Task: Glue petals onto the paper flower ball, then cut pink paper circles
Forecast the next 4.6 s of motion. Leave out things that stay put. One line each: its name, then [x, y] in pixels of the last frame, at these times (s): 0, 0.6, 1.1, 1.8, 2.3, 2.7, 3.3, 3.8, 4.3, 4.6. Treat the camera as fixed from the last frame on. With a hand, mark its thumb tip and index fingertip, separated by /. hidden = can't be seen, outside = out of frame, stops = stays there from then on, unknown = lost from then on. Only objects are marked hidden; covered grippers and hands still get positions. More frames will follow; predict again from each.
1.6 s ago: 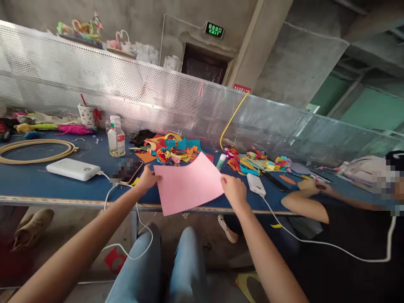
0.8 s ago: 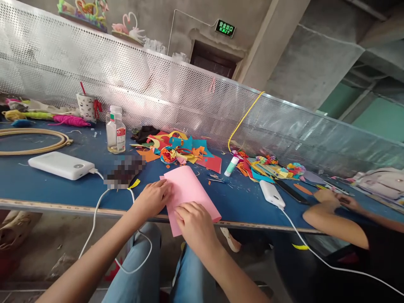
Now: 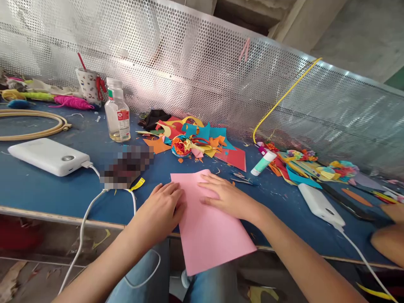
pink paper sheet: [208, 221] [209, 223] [205, 220] [205, 219] [212, 221] [216, 228] [220, 223] [212, 234] [217, 180] [211, 192]
left hand: [184, 201]/[186, 196] [184, 201]/[185, 198] [209, 201]/[208, 196] [218, 190]/[218, 178] [207, 184]/[205, 174] [211, 197]/[212, 184] [184, 211]/[184, 192] [215, 190]/[211, 184] [202, 171]/[198, 172] [188, 173]/[189, 173]
right hand: [200, 200]/[197, 184] [202, 200]/[197, 185] [221, 208]/[215, 191] [238, 257]/[235, 225] [259, 207]/[242, 205] [216, 196]/[208, 178] [243, 193]/[233, 185] [230, 195]/[228, 178] [236, 176]/[229, 167] [225, 182]/[220, 182]

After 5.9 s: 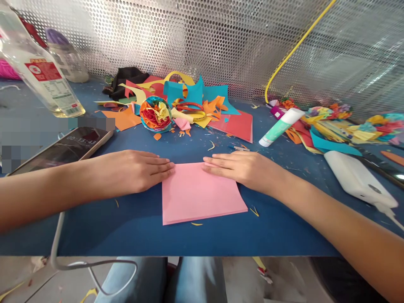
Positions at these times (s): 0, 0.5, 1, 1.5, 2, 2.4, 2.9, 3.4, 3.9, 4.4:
pink paper sheet: [202, 193] [203, 195] [198, 196] [193, 197] [182, 202] [175, 205] [169, 204] [171, 207] [180, 211] [196, 200]
left hand: [155, 176]/[175, 175] [174, 220]/[173, 171] [175, 228]/[175, 173] [173, 220]/[177, 184] [173, 224]/[177, 182] [159, 188]/[169, 175] [153, 172]/[159, 170] [168, 166]/[171, 158] [175, 162]/[175, 157] [168, 171]/[174, 182]
right hand: [228, 166]/[203, 169] [229, 167]/[204, 169] [232, 170]/[203, 169] [231, 169]/[202, 172] [179, 186]/[170, 166] [212, 179]/[207, 162] stops

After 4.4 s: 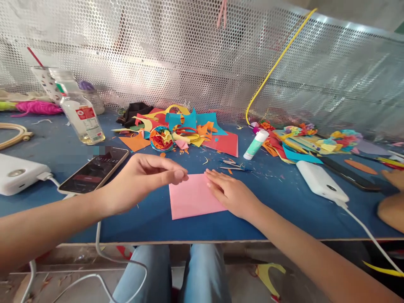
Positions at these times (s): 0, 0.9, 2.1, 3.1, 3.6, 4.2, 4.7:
pink paper sheet: [197, 195] [201, 195] [201, 195] [183, 213] stops
blue and silver drawing compass: [234, 166] [234, 166] [233, 165] [197, 170] [188, 172] [190, 172] [186, 173]
left hand: [181, 172]/[185, 176] [172, 177]/[179, 183] [164, 197]/[164, 208] [193, 267]/[206, 244] [190, 254]/[202, 244] stops
right hand: [209, 184]/[203, 173] [231, 163]/[224, 158] [249, 167]/[245, 166] [208, 154]/[202, 151] [193, 156]/[187, 156] [196, 158]/[194, 157] [192, 159]/[187, 156]

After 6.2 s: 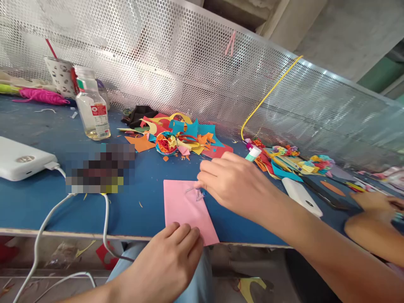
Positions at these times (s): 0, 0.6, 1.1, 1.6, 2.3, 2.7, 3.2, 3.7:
blue and silver drawing compass: [196, 193] [190, 179] [194, 186] [198, 193] [185, 175] [198, 189] [192, 171] [201, 162]
left hand: [192, 256]/[202, 243] [191, 256]/[200, 245] [192, 253]/[199, 245] [194, 255]/[198, 249] [192, 254]/[198, 249] [190, 253]/[200, 245] [191, 254]/[198, 252] [191, 188]/[185, 177]
right hand: [202, 177]/[209, 187] [187, 157]/[198, 163] [166, 177]/[177, 180] [211, 179]/[214, 184] [196, 154]/[199, 162] [207, 180]/[214, 187] [195, 151]/[208, 162] [212, 162]/[213, 162]

